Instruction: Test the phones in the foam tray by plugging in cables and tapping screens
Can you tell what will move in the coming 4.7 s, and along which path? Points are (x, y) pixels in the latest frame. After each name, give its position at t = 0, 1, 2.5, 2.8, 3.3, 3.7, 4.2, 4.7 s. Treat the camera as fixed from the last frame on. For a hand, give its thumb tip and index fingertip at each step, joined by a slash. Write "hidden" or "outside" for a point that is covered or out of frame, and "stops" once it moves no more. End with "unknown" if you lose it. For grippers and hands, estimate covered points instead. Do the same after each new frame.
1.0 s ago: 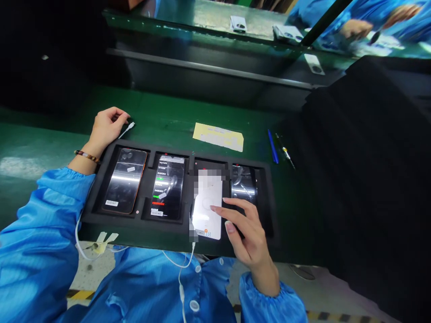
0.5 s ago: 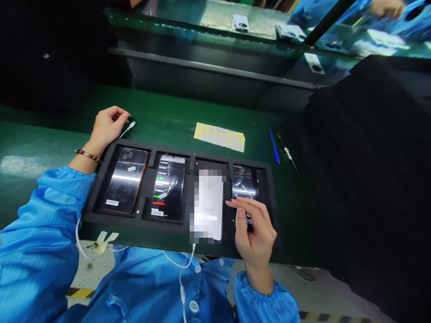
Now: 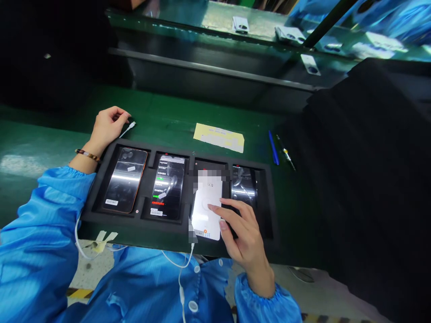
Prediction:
left hand: (128, 115)/(129, 118) (128, 115)/(130, 118) (127, 115)/(129, 118) (128, 115)/(129, 118) (127, 115)/(129, 117) (127, 115)/(129, 117) (123, 110)/(125, 111) (202, 266)/(201, 260)
right hand: (223, 220)/(211, 209) (229, 214)/(220, 204) (224, 218)/(217, 209) (231, 221)/(222, 215) (232, 216)/(221, 210) (236, 220)/(224, 212) (246, 237)/(224, 226) (208, 176)/(202, 170)

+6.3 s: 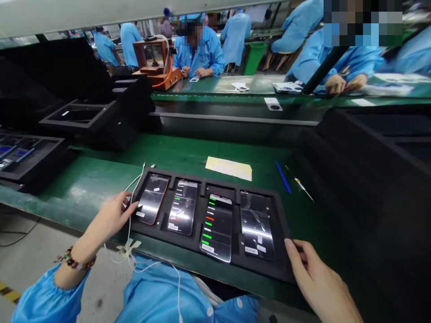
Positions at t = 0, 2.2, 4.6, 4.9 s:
black foam tray: (201, 219) outside hidden hidden

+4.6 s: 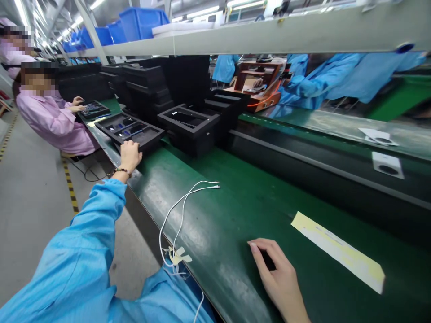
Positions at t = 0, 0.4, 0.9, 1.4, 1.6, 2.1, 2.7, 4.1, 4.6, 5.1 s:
black foam tray: hidden (192, 196) (234, 242) outside stops
smartphone with white label: (125, 126) (125, 126) (125, 126) (125, 126) (125, 126) (125, 126) (125, 126) (125, 126) (125, 126) (275, 285)
white charging cable: hidden hidden hidden hidden hidden hidden hidden outside outside (261, 322)
white charging cable: hidden hidden hidden hidden hidden hidden hidden outside outside (242, 271)
right hand: (252, 249)/(249, 252) (240, 228)/(232, 228) unknown

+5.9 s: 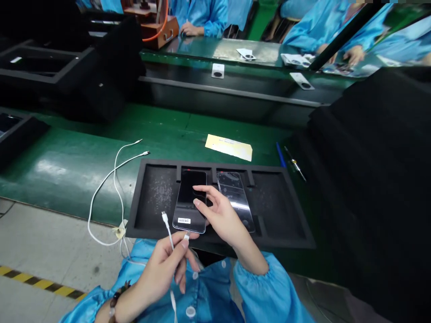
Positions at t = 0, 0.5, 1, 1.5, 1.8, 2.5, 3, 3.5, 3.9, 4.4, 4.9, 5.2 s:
black foam tray: (214, 203) (214, 203) (214, 203) (214, 203) (214, 203) (214, 203) (214, 203) (214, 203) (223, 207) (212, 181) (210, 177) (210, 177)
smartphone with white label: (191, 201) (194, 200) (189, 186) stops
smartphone with white label: (235, 197) (235, 197) (232, 199) (232, 198) (242, 194) (236, 196) (236, 196) (241, 205) (253, 233) (234, 196) (231, 192) (231, 192)
white charging cable: (181, 269) (178, 272) (181, 246) stops
white charging cable: (170, 242) (174, 240) (167, 255) (221, 245) (227, 246) (217, 274) (221, 276) (232, 284) (225, 259) stops
left hand: (193, 237)/(201, 237) (195, 234)/(200, 238) (194, 250)/(194, 267) (241, 251)/(240, 263) (261, 248)/(256, 257) (257, 242)/(247, 234) (258, 237)/(249, 250) (271, 254)/(263, 262) (169, 204)/(170, 189) (165, 172)/(162, 160) (191, 192)/(201, 157) (188, 157)/(192, 147)
right hand: (192, 199)/(192, 189) (190, 205)/(194, 205) (227, 199)/(230, 189) (224, 193)/(232, 194) (248, 185)/(258, 171) (244, 188)/(252, 173) (243, 190)/(253, 172) (245, 197)/(253, 176) (255, 223)/(261, 205) (250, 189)/(243, 181) (241, 203)/(238, 183) (247, 183)/(241, 168)

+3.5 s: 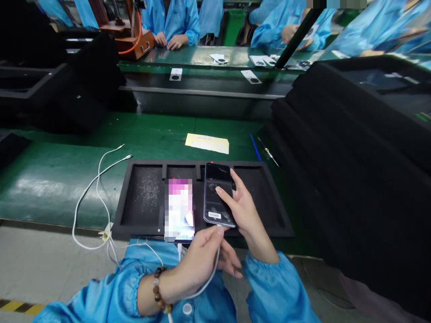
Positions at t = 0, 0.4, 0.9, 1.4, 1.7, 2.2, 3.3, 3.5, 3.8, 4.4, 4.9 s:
black foam tray: (200, 199) (204, 199) (196, 178) (193, 173) stops
smartphone with white label: (220, 195) (232, 219) (212, 187) (210, 183) stops
white charging cable: (214, 269) (208, 247) stops
left hand: (236, 230)/(236, 241) (150, 201)/(151, 187) (147, 172)/(146, 162) (171, 187)/(180, 155) (168, 157)/(172, 147) (173, 158)/(175, 151) (170, 163)/(175, 151) (173, 170)/(176, 151) (173, 173)/(177, 152) (170, 166)/(176, 152) (173, 171)/(177, 152)
right hand: (217, 186)/(230, 168) (231, 209)/(238, 193) (224, 179)/(220, 173) (217, 192)/(214, 175) (221, 173)/(217, 161) (209, 161)/(205, 155) (212, 172)/(211, 160) (211, 175)/(212, 158) (210, 179)/(212, 158) (211, 175)/(211, 159) (215, 170)/(214, 157)

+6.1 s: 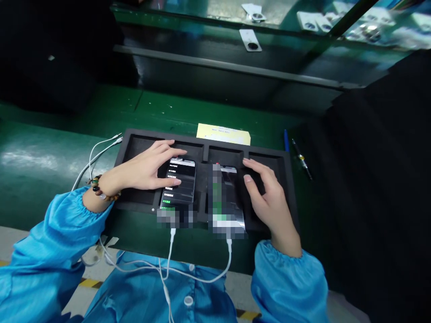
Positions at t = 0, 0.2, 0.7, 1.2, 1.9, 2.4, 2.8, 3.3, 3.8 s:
left hand: (180, 185)/(186, 153) (180, 187)/(187, 154) (180, 186)/(186, 155) (176, 195)/(189, 158) (180, 187)/(187, 158) (177, 166)/(186, 156) (177, 165)/(185, 158) (176, 165)/(184, 161) (176, 165)/(183, 162)
right hand: (245, 177)/(240, 163) (234, 186)/(236, 165) (229, 191)/(233, 167) (229, 190)/(232, 167) (224, 198)/(227, 171) (234, 185)/(231, 167) (241, 181)/(232, 166) stops

